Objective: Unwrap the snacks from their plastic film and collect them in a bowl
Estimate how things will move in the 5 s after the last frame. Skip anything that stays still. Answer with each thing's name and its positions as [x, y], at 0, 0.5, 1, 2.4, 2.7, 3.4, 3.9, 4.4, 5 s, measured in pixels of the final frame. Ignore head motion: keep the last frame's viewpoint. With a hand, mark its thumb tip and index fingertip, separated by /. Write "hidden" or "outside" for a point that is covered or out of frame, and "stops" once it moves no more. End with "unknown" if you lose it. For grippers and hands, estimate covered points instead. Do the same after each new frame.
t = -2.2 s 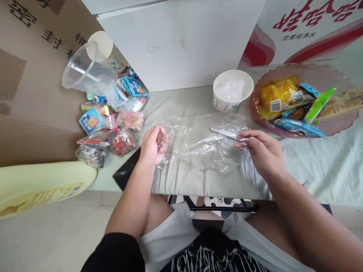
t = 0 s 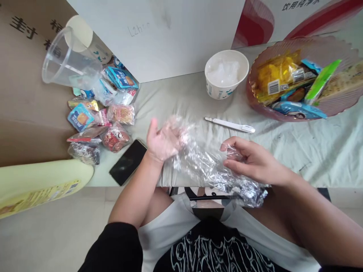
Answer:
clear plastic film: [213, 162] [203, 141] [202, 135] [203, 148] [204, 153] [205, 133] [207, 145] [201, 140] [231, 58]
left hand: [158, 118]/[178, 128] [202, 150]/[208, 143] [195, 141]/[190, 125] [198, 147]/[196, 145] [188, 143]/[189, 143] [201, 148]/[199, 132] [202, 143]/[204, 136] [193, 141]/[187, 136] [215, 74]/[219, 68]
right hand: [221, 157]/[221, 152] [208, 156]/[212, 151] [220, 142]/[214, 138] [214, 149]/[216, 149] [223, 142]/[220, 145] [211, 149]/[216, 151] [205, 152]/[210, 150] [209, 147]/[213, 132] [211, 147]/[205, 140]

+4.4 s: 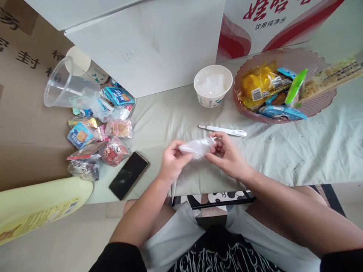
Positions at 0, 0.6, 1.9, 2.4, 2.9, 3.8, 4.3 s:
clear plastic film: [197, 147] [217, 72] hidden [213, 82] stops
white utility knife: [223, 131] [223, 131] [156, 124] [123, 121] [219, 154] [193, 157] [195, 147]
pink snack packet: [119, 129] [119, 129] [119, 129] [118, 133] [187, 120] [186, 139] [182, 133]
clear plastic film: [119, 129] [119, 129] [119, 129] [119, 133] [185, 117] [186, 138] [182, 131]
left hand: [189, 150]/[184, 145] [205, 86]/[208, 82] [185, 152]/[193, 153] [188, 157]/[191, 139] [185, 148]/[191, 141] [185, 147]/[187, 140] [185, 140]/[180, 134]
right hand: [205, 154]/[208, 139] [207, 154]/[201, 147] [150, 148]/[156, 144] [121, 133]/[125, 135] [196, 139]/[189, 133] [192, 161]/[190, 166] [195, 152]/[192, 158]

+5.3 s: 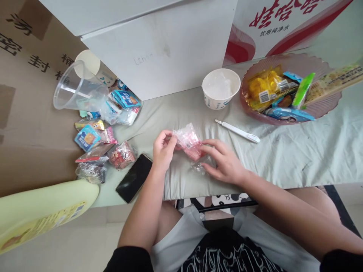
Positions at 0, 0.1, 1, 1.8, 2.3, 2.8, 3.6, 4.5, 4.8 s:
pink snack packet: [189, 143] [190, 145] [199, 145] [201, 146] [194, 145] [203, 142] [203, 142] [192, 147] [195, 146]
clear plastic film: [186, 139] [185, 140] [182, 143] [186, 149] [187, 146] [196, 145] [196, 142] [199, 145] [205, 145]
left hand: [178, 135]/[174, 137] [177, 136]/[173, 139] [164, 136]/[160, 126] [173, 139]/[174, 136] [170, 136]/[170, 140] [183, 148]/[178, 140] [173, 142]/[173, 148] [168, 145]/[162, 137] [189, 154]/[188, 152]
right hand: [203, 162]/[196, 149] [200, 166]/[193, 154] [225, 145]/[216, 139] [226, 139]/[219, 138] [221, 141]/[218, 141] [226, 135]/[226, 132] [231, 134]/[230, 135] [233, 135]/[232, 130] [226, 145]/[223, 147]

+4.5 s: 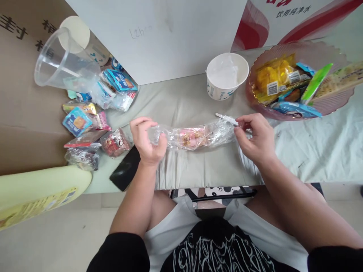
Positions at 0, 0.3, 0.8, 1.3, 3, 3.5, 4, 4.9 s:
pink snack packet: [191, 138] [196, 137] [197, 139] [195, 141] [205, 139] outside [329, 91] [329, 91]
clear plastic film: [199, 136] [205, 137] [202, 147] [196, 149] [200, 161] [198, 149] [200, 145] [188, 132]
left hand: [165, 135]/[159, 125] [187, 145]/[185, 143] [191, 159]/[185, 168] [175, 138]/[176, 145] [188, 136]/[180, 146] [184, 132]/[177, 141] [183, 133]/[176, 142] [197, 162]/[197, 159]
right hand: [234, 128]/[234, 123] [226, 139]/[223, 140] [220, 146]/[220, 143] [201, 159]/[192, 157] [221, 134]/[208, 132] outside [309, 127]/[311, 105] [217, 153]/[211, 142]

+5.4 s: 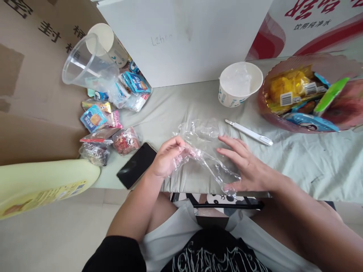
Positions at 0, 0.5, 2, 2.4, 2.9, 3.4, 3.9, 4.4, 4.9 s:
clear plastic film: [204, 153] [223, 148] [214, 143] [210, 145] [212, 144] [222, 145] [210, 154] [199, 192] [221, 161]
left hand: [184, 146]/[180, 152] [195, 160]/[192, 162] [170, 131]/[168, 135] [176, 131]/[172, 135] [179, 133]/[177, 138] [186, 139]/[187, 136] [164, 130]/[163, 141] [196, 164]/[187, 168] [201, 146]/[217, 141]
right hand: [220, 186]/[212, 152] [255, 140]/[251, 149] [256, 140]/[257, 141] [241, 140]/[251, 130] [246, 139]/[248, 141] [259, 132]/[265, 129] [249, 140]/[253, 131] [217, 200]/[201, 174] [217, 154]/[218, 152]

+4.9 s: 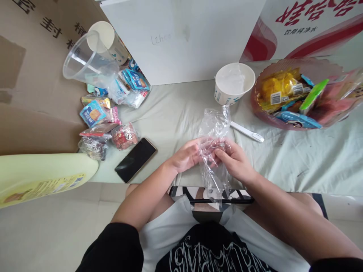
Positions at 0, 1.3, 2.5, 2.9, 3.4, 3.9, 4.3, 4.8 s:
clear plastic film: [214, 155] [213, 145] [207, 145] [208, 149] [208, 149] [206, 154] [203, 161] [209, 155]
left hand: [196, 139]/[212, 137] [205, 148]/[194, 125] [200, 142]/[204, 133] [204, 145]/[205, 136] [200, 142]/[201, 142] [204, 146]/[205, 150] [205, 145]/[202, 153] [197, 135]/[197, 143]
right hand: [212, 149]/[213, 147] [215, 146]/[219, 141] [223, 144]/[219, 133] [225, 147]/[223, 149] [225, 149]/[221, 147] [213, 155]/[211, 152] [212, 156]/[210, 155] [222, 140]/[223, 140]

